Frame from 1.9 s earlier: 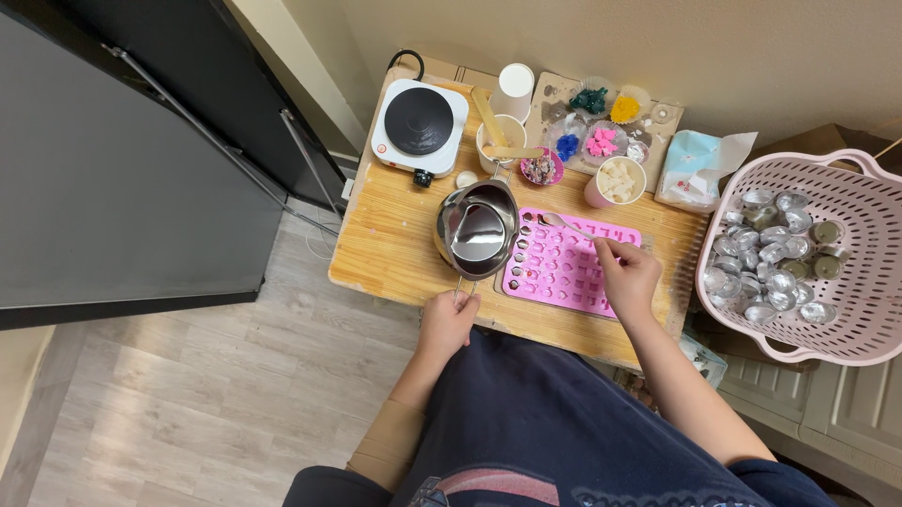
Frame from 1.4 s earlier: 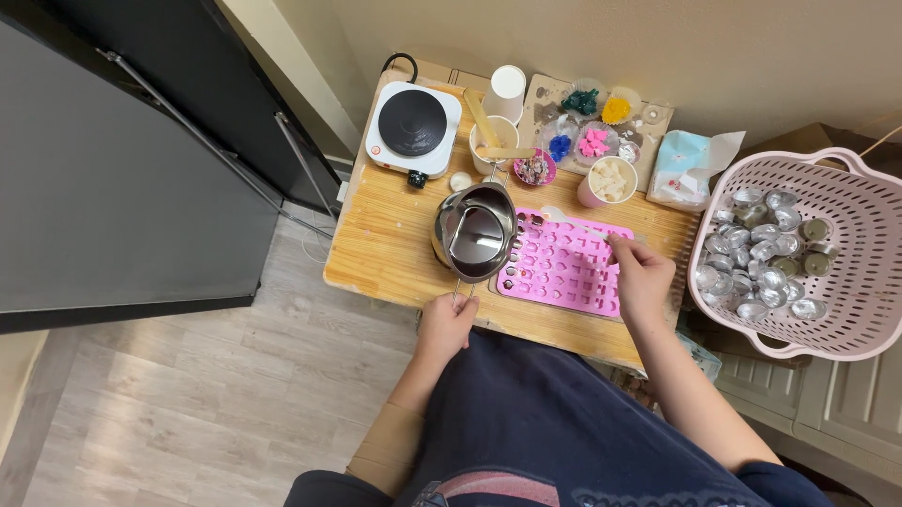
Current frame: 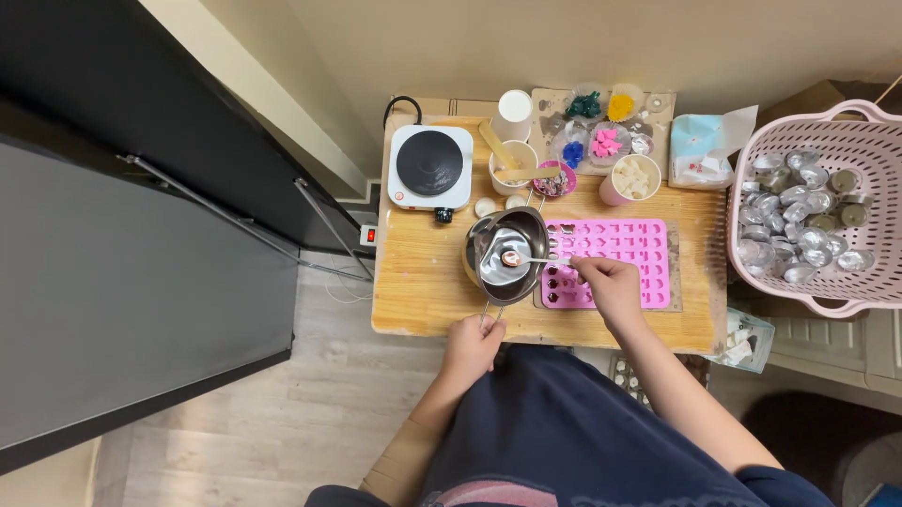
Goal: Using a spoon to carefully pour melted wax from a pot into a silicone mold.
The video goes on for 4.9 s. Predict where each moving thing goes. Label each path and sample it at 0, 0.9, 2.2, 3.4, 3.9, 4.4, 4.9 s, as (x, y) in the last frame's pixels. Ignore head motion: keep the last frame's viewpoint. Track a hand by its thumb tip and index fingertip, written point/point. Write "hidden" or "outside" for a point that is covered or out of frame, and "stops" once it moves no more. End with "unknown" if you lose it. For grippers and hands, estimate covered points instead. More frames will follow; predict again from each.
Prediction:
steel melting pot: (507, 255) (515, 247) (505, 245) (518, 246) (525, 246) (524, 246) (513, 243)
small clear plastic spoon: (541, 261) (582, 250) (600, 242) (590, 239) (567, 244) (564, 251) (604, 247)
left hand: (504, 319)/(498, 341) (520, 310)/(516, 333) (511, 310)/(506, 335) (522, 309)/(516, 334) (526, 309)/(521, 331) (525, 310)/(519, 332) (517, 307)/(513, 330)
right hand: (579, 263)/(572, 264) (621, 252)/(617, 263) (630, 244)/(630, 246) (623, 246)/(623, 245) (598, 249)/(597, 247) (605, 253)/(598, 255) (644, 253)/(639, 261)

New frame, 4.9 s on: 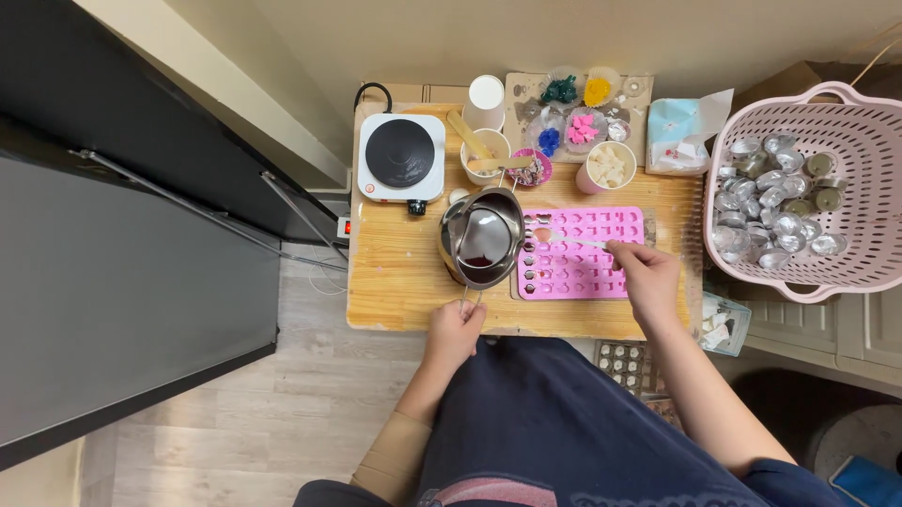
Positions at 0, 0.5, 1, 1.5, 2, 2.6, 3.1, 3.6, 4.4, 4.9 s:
small clear plastic spoon: (574, 241) (578, 241) (576, 238) (576, 239) (573, 240) (575, 235) (541, 246) (558, 245) (578, 240) (576, 241)
right hand: (613, 246)/(609, 255) (612, 246)/(609, 252) (606, 242)/(605, 247) (604, 243)/(606, 243) (595, 249)/(598, 249) (606, 247)/(608, 247) (571, 255)/(572, 251) (597, 250)/(591, 258) (608, 247)/(608, 247) (602, 251)/(606, 248)

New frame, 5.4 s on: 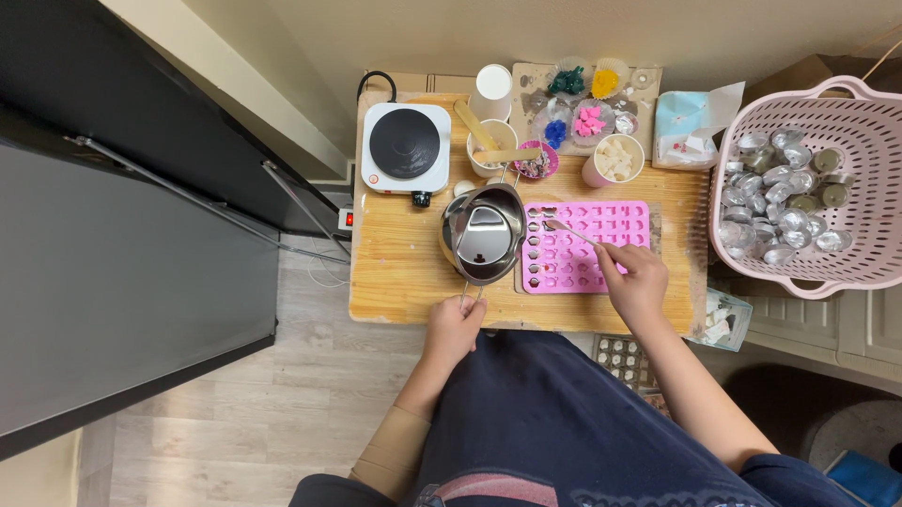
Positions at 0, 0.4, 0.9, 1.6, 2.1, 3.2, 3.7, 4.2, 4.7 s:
steel melting pot: (483, 234) (485, 236) (497, 242) (508, 241) (504, 238) (490, 240) stops
small clear plastic spoon: (576, 235) (580, 235) (548, 245) (546, 250) (567, 249) (584, 248) (581, 253) stops
left hand: (485, 299)/(477, 324) (486, 300)/(478, 326) (496, 306)/(488, 330) (503, 305)/(496, 327) (500, 303)/(493, 325) (489, 305)/(481, 330) stops
right hand: (598, 249)/(600, 246) (602, 252)/(603, 247) (582, 255)/(582, 253) (582, 252)/(577, 263) (606, 256)/(600, 264) (615, 254)/(615, 255) (599, 266)/(602, 264) (589, 270)/(591, 270) (590, 268)/(592, 267)

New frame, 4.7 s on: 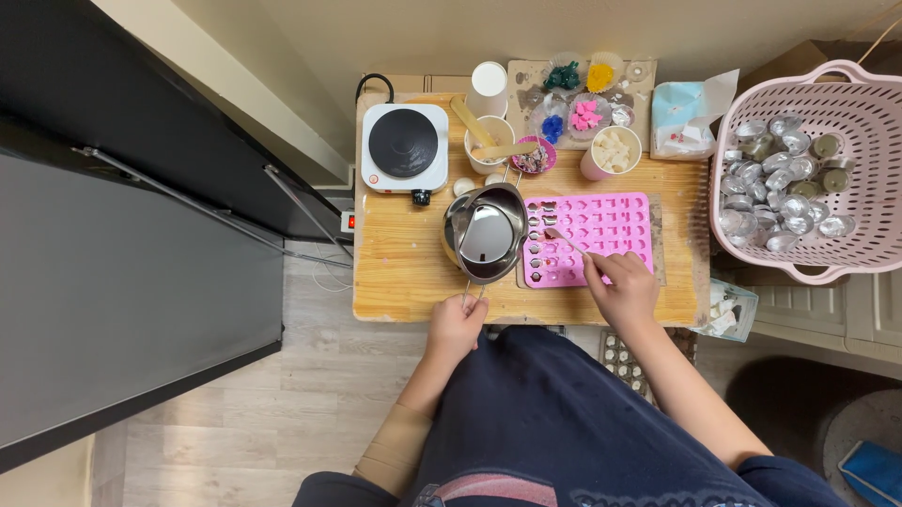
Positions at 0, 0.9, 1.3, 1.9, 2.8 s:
steel melting pot: (485, 232) (501, 235) (508, 235) (502, 235) (487, 232)
right hand: (587, 258)/(589, 258) (601, 245)/(603, 245) (585, 247)/(588, 247) (608, 246)/(604, 256) (614, 247)/(616, 250)

